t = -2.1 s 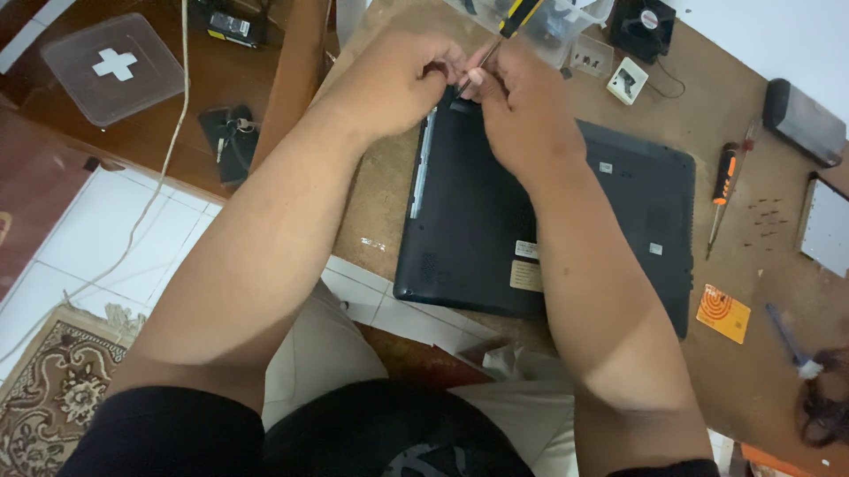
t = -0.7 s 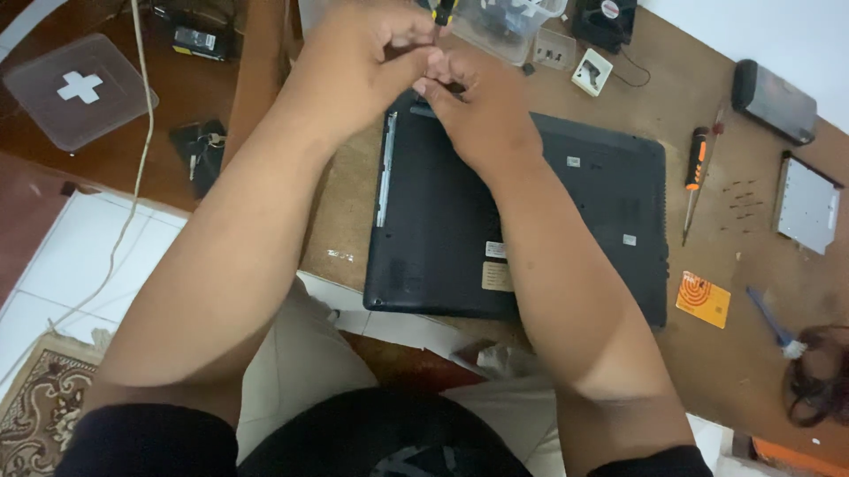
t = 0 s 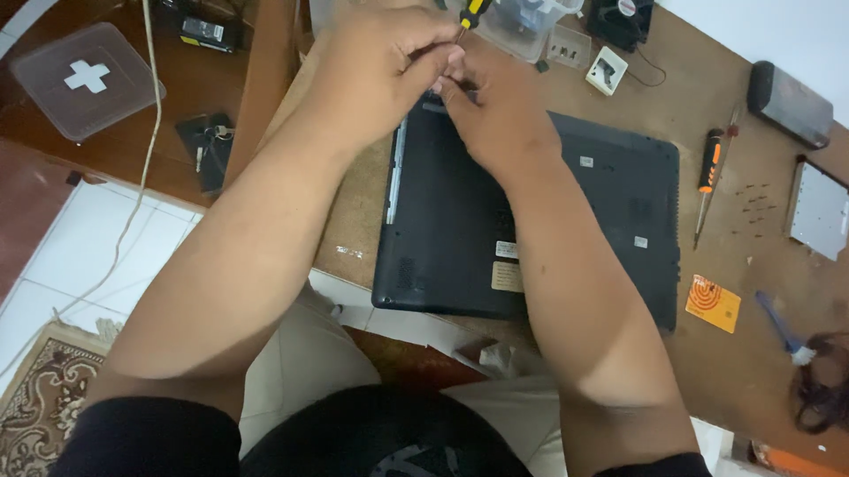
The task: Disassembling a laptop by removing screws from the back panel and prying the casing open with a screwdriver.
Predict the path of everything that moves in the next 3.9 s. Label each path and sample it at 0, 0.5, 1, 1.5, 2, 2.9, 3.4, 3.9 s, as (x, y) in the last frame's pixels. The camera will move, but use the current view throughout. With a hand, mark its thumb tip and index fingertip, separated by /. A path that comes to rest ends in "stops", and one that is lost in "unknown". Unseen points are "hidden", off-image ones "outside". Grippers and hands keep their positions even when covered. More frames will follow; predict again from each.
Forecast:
yellow and black screwdriver: (466, 24) (467, 18) (460, 21) (460, 18) (455, 23) (472, 82) (595, 46) (618, 361)
left hand: (458, 44)/(442, 72) (456, 38)/(427, 69) (452, 41)/(424, 72) (448, 35)/(440, 53) (440, 38)/(441, 51) (421, 21)/(425, 38) (401, 76)/(439, 51) (403, 116)/(440, 91)
right hand: (444, 79)/(439, 78) (442, 72)/(431, 59) (440, 78)/(438, 80) (438, 75)/(435, 69) (438, 80)/(442, 82) (443, 99)/(465, 123) (493, 45)/(513, 46) (632, 326)/(615, 263)

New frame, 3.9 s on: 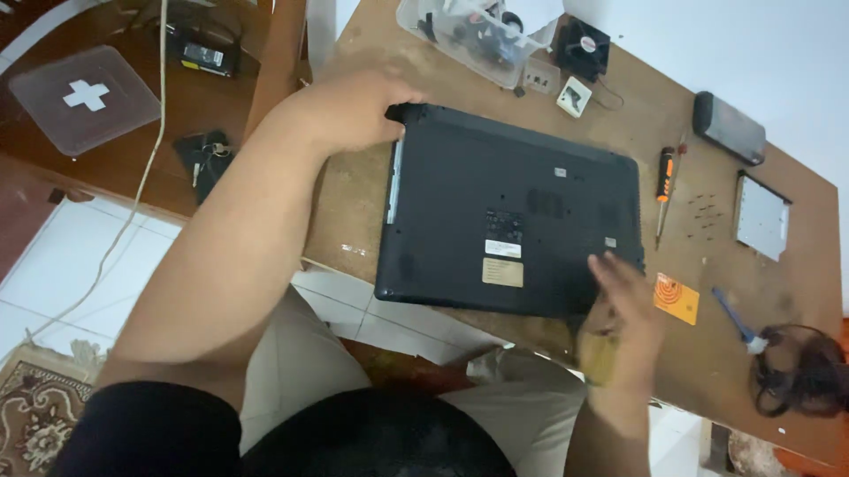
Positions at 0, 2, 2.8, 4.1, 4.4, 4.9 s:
black laptop: (512, 212) (532, 243) (528, 251) stops
yellow and black screwdriver: (600, 347) hidden (518, 282) (566, 398) (527, 382) (480, 345)
left hand: (403, 130)/(434, 109) (398, 336)/(400, 280) (397, 324)/(401, 282) (392, 330)/(400, 283) (394, 331)/(400, 285) (424, 310)/(465, 277)
right hand: (610, 315)/(591, 259) (653, 316)/(638, 291) (447, 316)/(443, 307) (465, 380)/(455, 381) (452, 365)/(440, 359) (435, 344)/(414, 322)

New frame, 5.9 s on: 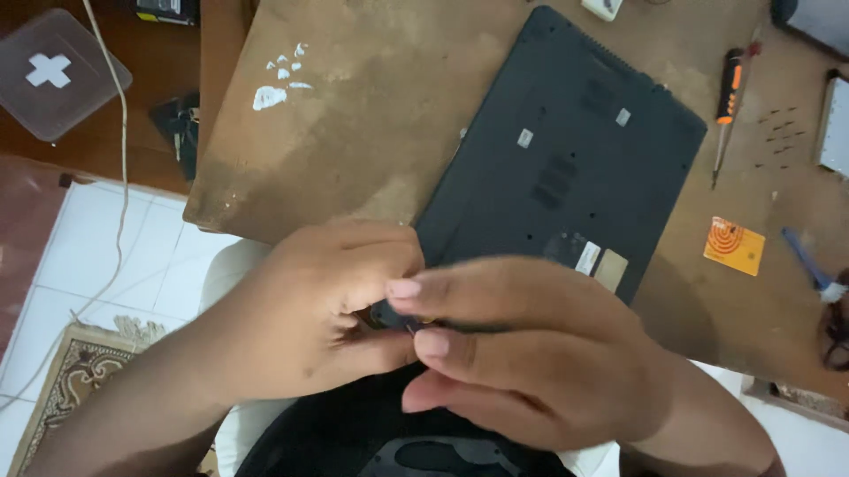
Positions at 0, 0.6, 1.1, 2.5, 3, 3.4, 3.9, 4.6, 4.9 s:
yellow and black screwdriver: (419, 322) (438, 335) (440, 338) (442, 325) (444, 321) (444, 317) (438, 321) (445, 306) (434, 323)
left hand: (439, 321)/(383, 318) (456, 354)/(420, 333) (445, 334)/(416, 339) (422, 308)/(413, 320) (427, 309)/(405, 322) (429, 307)/(414, 320) (419, 304)/(412, 324) (443, 313)/(414, 317) (434, 321)/(421, 323)
right hand: (419, 382)/(427, 353) (440, 359)/(466, 348) (442, 359)/(468, 354) (469, 336)/(478, 354) (483, 323)/(485, 339) (474, 319)/(481, 338) (468, 324)/(473, 347) (469, 315)/(473, 290) (460, 334)/(467, 336)

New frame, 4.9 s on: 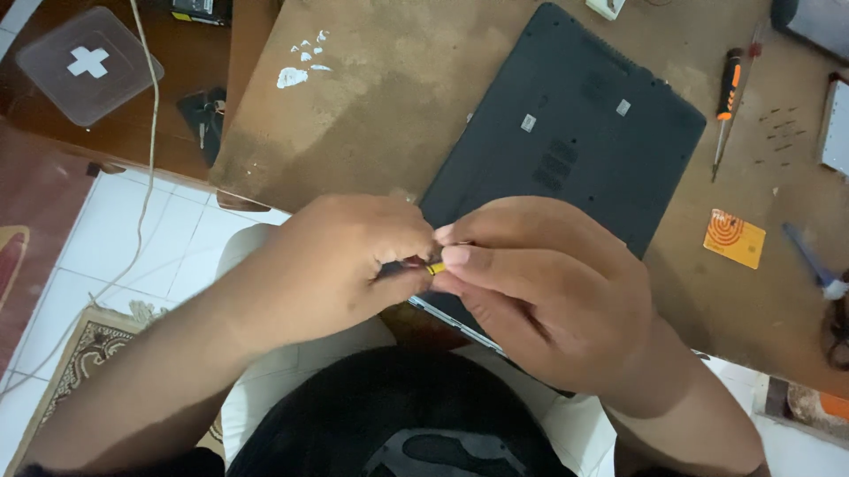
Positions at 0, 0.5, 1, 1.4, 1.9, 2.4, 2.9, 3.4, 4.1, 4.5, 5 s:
yellow and black screwdriver: (431, 268) (435, 257) (445, 255) (460, 243) (507, 120) (387, 140) (299, 157) (309, 158) (549, 229) (510, 312) (437, 324)
small black screw: hidden hidden hidden hidden (487, 211) (599, 194) (698, 179) (787, 166) hidden hidden hidden
left hand: (433, 275)/(420, 276) (434, 274)/(408, 280) (428, 268)/(437, 270) (436, 262)/(448, 266) (527, 186)/(545, 173) (450, 195)/(449, 201) (354, 205)/(364, 195) (360, 207)/(367, 195) (514, 253)/(547, 245) (416, 309)/(406, 218) (398, 287)/(387, 234)
right hand: (454, 272)/(458, 261) (457, 274)/(472, 237) (466, 268)/(494, 234) (493, 259)/(556, 187) (500, 249)/(512, 189) (749, 175)/(756, 164) (826, 168)/(815, 168) (816, 165)/(829, 128) (621, 247)/(612, 162) (518, 311)/(461, 245) (423, 306)/(435, 251)

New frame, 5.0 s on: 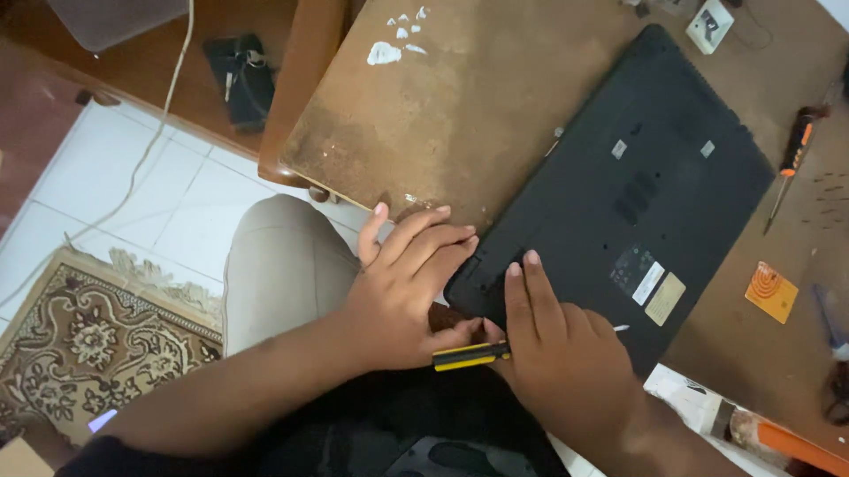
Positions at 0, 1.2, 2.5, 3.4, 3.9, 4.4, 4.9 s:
black laptop: (617, 223) (614, 218) (616, 233) (606, 220) (613, 220) (656, 254) (634, 238)
yellow and black screwdriver: (504, 350) (520, 379) (693, 455) (591, 433) (598, 439) (607, 459) (572, 436)
left hand: (479, 310)/(472, 250) (479, 316)/(475, 241) (528, 377)/(611, 351) (532, 340)/(583, 345) (521, 347)/(567, 351) (535, 408)/(549, 405) (520, 369)/(526, 372)
right hand: (487, 327)/(511, 273) (511, 347)/(541, 292) (675, 420)/(683, 383) (567, 396)/(633, 367) (571, 398)/(643, 370) (585, 416)/(592, 404) (573, 398)/(575, 395)

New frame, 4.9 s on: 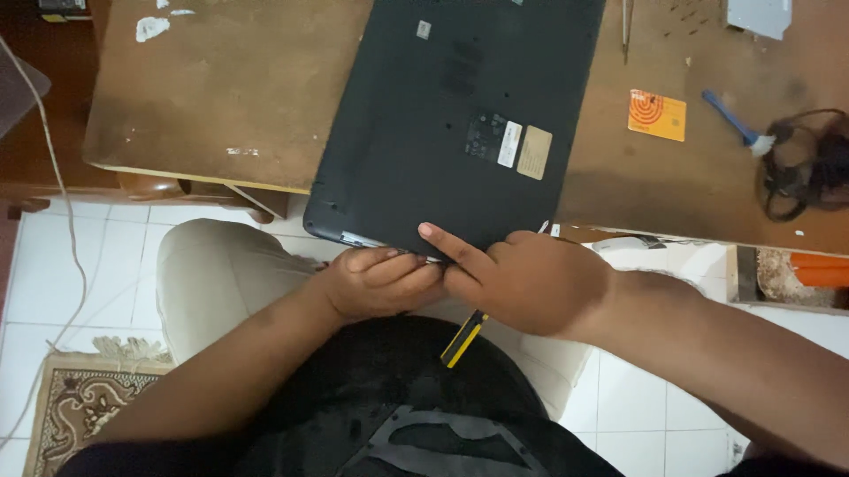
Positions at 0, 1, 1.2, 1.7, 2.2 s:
black laptop: (458, 106) (456, 107) (461, 107) (475, 100) (482, 98)
yellow and black screwdriver: (480, 315) (520, 325) (514, 321) (611, 411) (521, 311)
left hand: (428, 278)/(437, 280) (438, 281)/(460, 272) (445, 282)/(459, 270) (453, 283)/(462, 272) (452, 282)/(464, 272)
right hand: (473, 281)/(467, 276) (500, 296)/(515, 246) (506, 289)/(508, 247) (567, 331)/(546, 294) (505, 278)/(516, 232)

